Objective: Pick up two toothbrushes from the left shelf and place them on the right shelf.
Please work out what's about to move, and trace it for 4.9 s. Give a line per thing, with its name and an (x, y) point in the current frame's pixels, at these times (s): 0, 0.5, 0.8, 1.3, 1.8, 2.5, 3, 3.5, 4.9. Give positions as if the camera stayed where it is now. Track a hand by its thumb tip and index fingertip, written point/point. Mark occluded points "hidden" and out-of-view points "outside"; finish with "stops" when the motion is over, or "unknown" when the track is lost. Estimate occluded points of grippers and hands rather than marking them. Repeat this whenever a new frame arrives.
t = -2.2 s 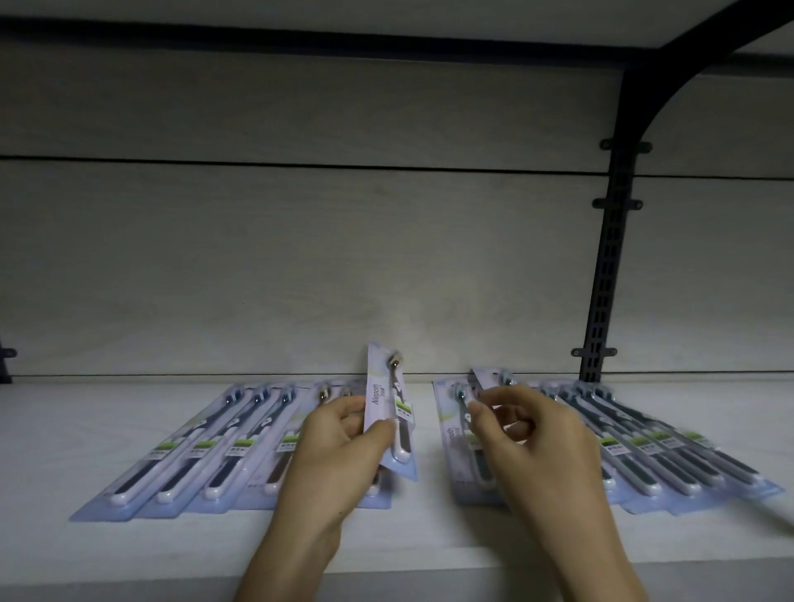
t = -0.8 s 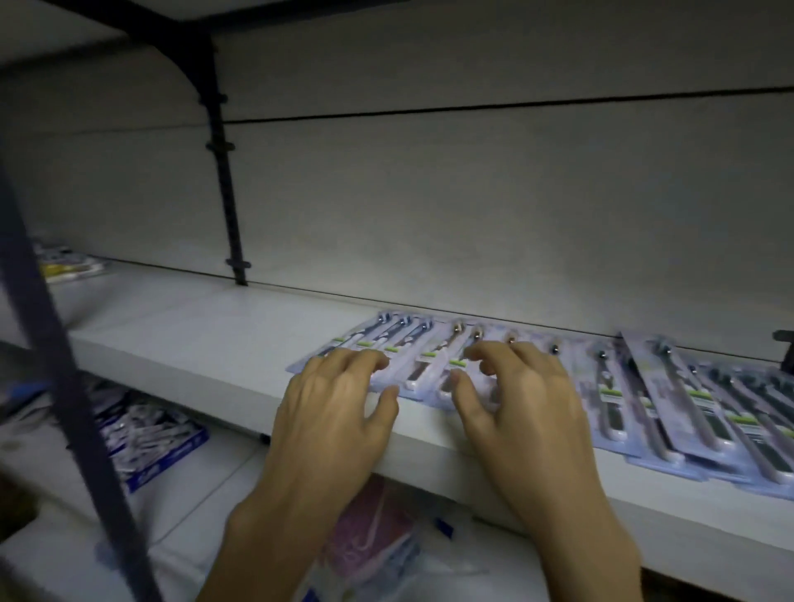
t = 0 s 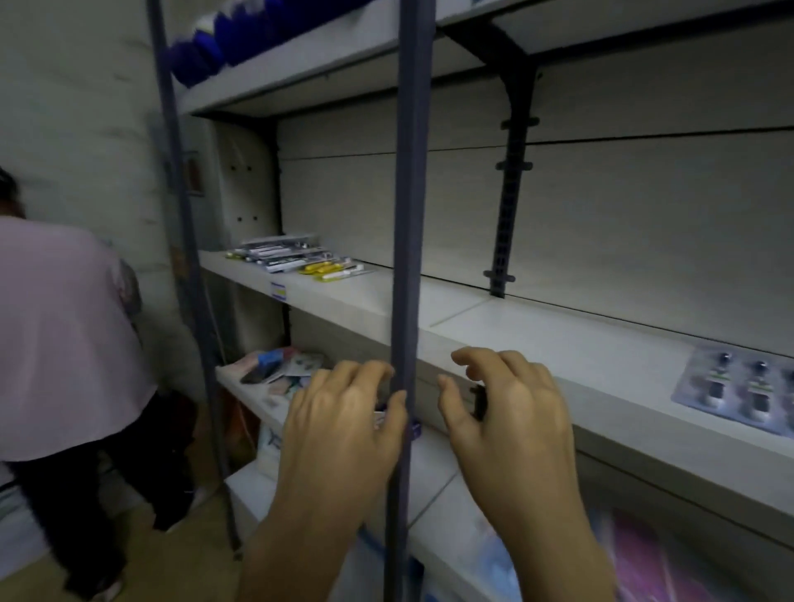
left hand: (403, 389)/(395, 368) (251, 348)/(248, 337) (233, 295)/(235, 298) (195, 282)/(196, 284) (179, 268)/(180, 262) (229, 242)/(232, 238) (252, 239)/(257, 229) (244, 227)/(255, 233) (227, 248)/(232, 243)
right hand: (446, 382)/(451, 361) (307, 339)/(317, 323) (287, 297)/(295, 285) (247, 281)/(251, 271) (215, 271)/(221, 264) (246, 242)/(251, 238) (256, 238)/(269, 236) (264, 247)/(264, 251) (238, 261)/(247, 255)

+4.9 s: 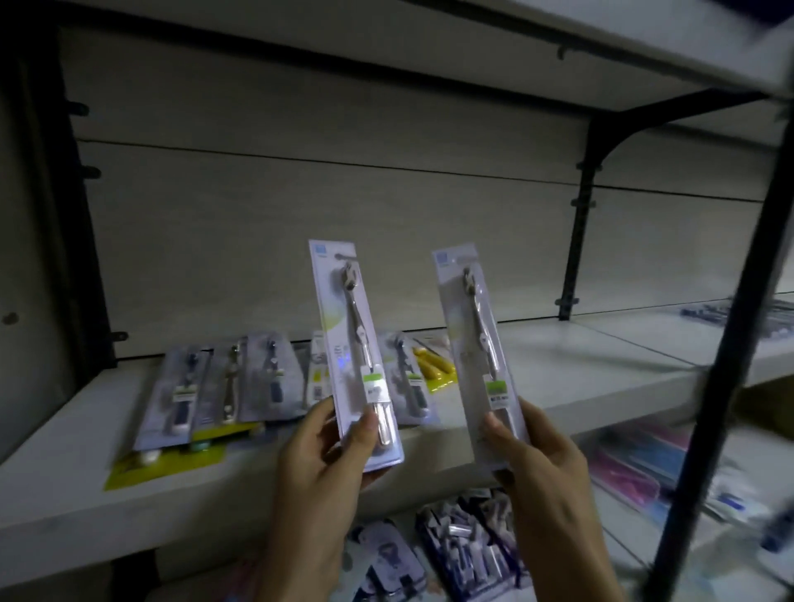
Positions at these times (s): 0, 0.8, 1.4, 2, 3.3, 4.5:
brown Niepoth toothbrush pack: (356, 354) (748, 393) outside outside outside (792, 293)
brown Niepoth toothbrush pack: (480, 356) outside outside outside outside outside
left hand: (373, 416)/(372, 395) outside outside outside outside outside
right hand: (486, 422)/(487, 397) outside outside outside outside outside/(785, 310)

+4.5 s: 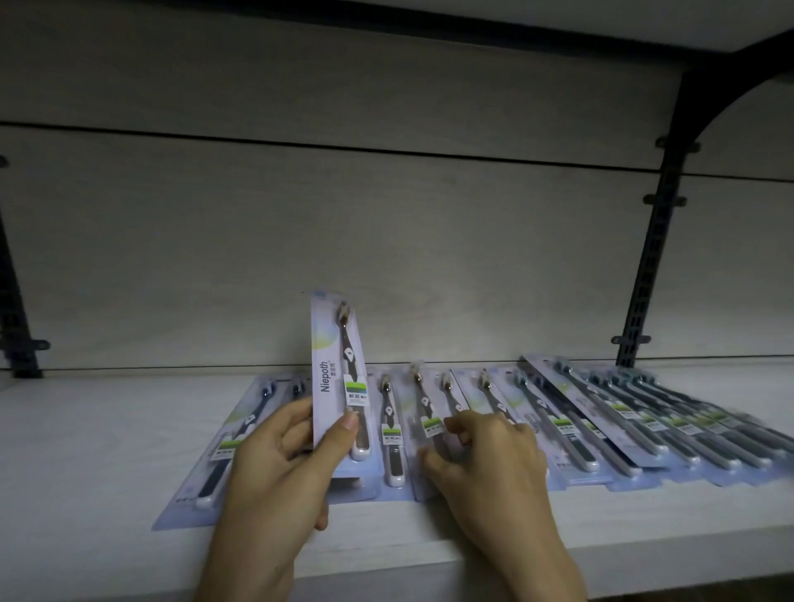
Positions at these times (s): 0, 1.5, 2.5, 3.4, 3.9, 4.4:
brown Niepoth toothbrush pack: (345, 385) (485, 406) (469, 429) hidden hidden hidden
brown Niepoth toothbrush pack: (432, 425) (494, 467) (494, 467) hidden hidden hidden
left hand: (353, 410)/(350, 396) (502, 410)/(498, 414) (356, 444)/(336, 405) unknown
right hand: (426, 433)/(440, 417) (571, 403)/(558, 394) (462, 418)/(454, 398) unknown

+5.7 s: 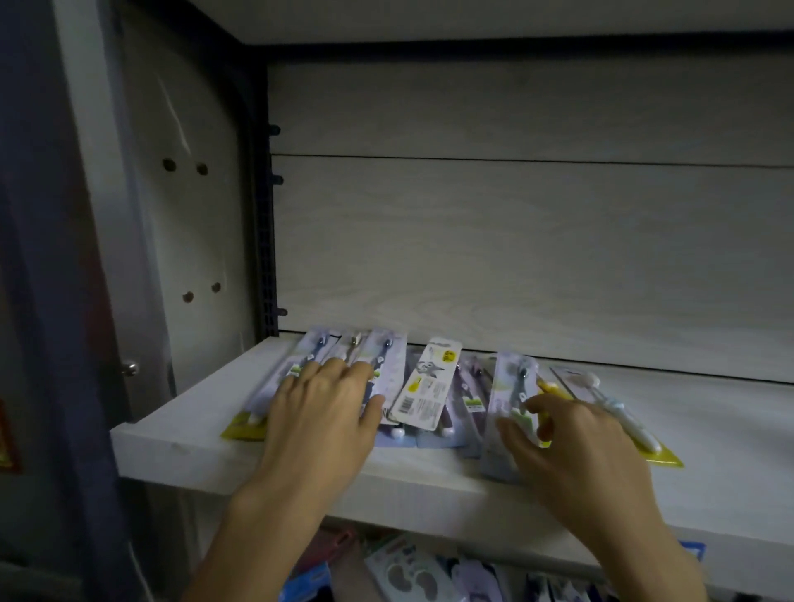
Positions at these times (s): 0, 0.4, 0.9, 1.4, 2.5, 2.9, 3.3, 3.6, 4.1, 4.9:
dark blue toothbrush pack: (381, 370) (382, 363) (385, 352) (394, 351) outside hidden outside outside outside outside
dark green toothbrush pack: (512, 413) (511, 411) (517, 400) (524, 413) outside hidden hidden hidden outside outside
left hand: (383, 384)/(374, 363) (396, 368)/(372, 364) (387, 349)/(371, 342) (403, 363)/(379, 329) outside unknown
right hand: (498, 413)/(521, 412) (495, 401)/(527, 418) (503, 386)/(527, 399) (503, 409)/(543, 433) outside unknown

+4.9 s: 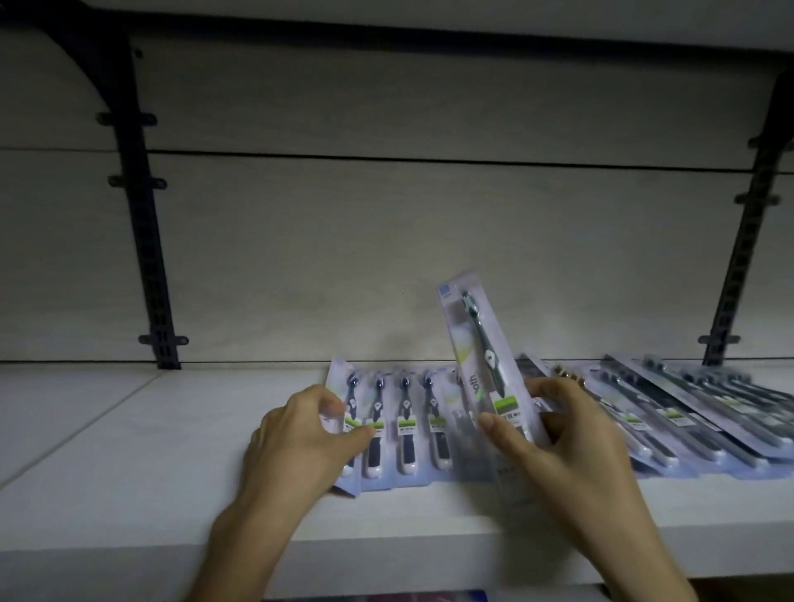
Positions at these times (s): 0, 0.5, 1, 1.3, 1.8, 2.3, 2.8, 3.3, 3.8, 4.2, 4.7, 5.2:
dark green toothbrush pack: (493, 385) (486, 369) (626, 415) (752, 422) outside (769, 406) (773, 404) hidden hidden hidden hidden hidden
left hand: (375, 419)/(341, 413) (376, 401)/(361, 379) (518, 426)/(504, 405) (619, 425)/(602, 402) (763, 413)/(729, 390) (736, 407)/(704, 385) (682, 442)/(654, 421) (399, 553)/(371, 515) unknown
right hand: (478, 422)/(512, 404) (481, 415)/(507, 376) (628, 456)/(664, 418) (766, 456)/(789, 431) outside (785, 408)/outside (741, 390)/(744, 367) (498, 459)/(505, 418) unknown

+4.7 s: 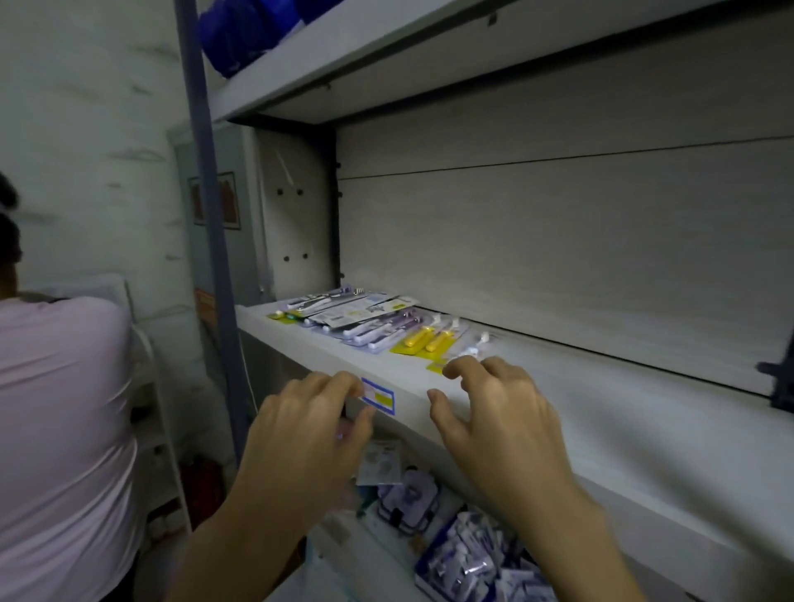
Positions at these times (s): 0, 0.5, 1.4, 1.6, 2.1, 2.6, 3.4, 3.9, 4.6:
JING PAI toothbrush pack: hidden (324, 302) (324, 302) (324, 302) (324, 302) (318, 297) (304, 294) (328, 302) (463, 447)
purple toothbrush pack: (350, 309) (350, 309) (350, 309) (350, 309) (350, 309) (349, 306) (367, 309) (391, 325) (632, 572)
left hand: (372, 413)/(362, 399) (254, 356)/(253, 350) (288, 305)/(290, 299) (301, 295)/(303, 291) (313, 296)/(311, 300) (308, 290)/(304, 296) (288, 293)/(294, 277) (306, 308)/(311, 291) (408, 522)/(421, 465)
right hand: (430, 381)/(440, 354) (302, 336)/(319, 324) (310, 302)/(327, 294) (317, 299)/(334, 291) (300, 315)/(325, 297) (311, 298)/(324, 309) (323, 307)/(338, 306) (319, 350)/(345, 325) outside

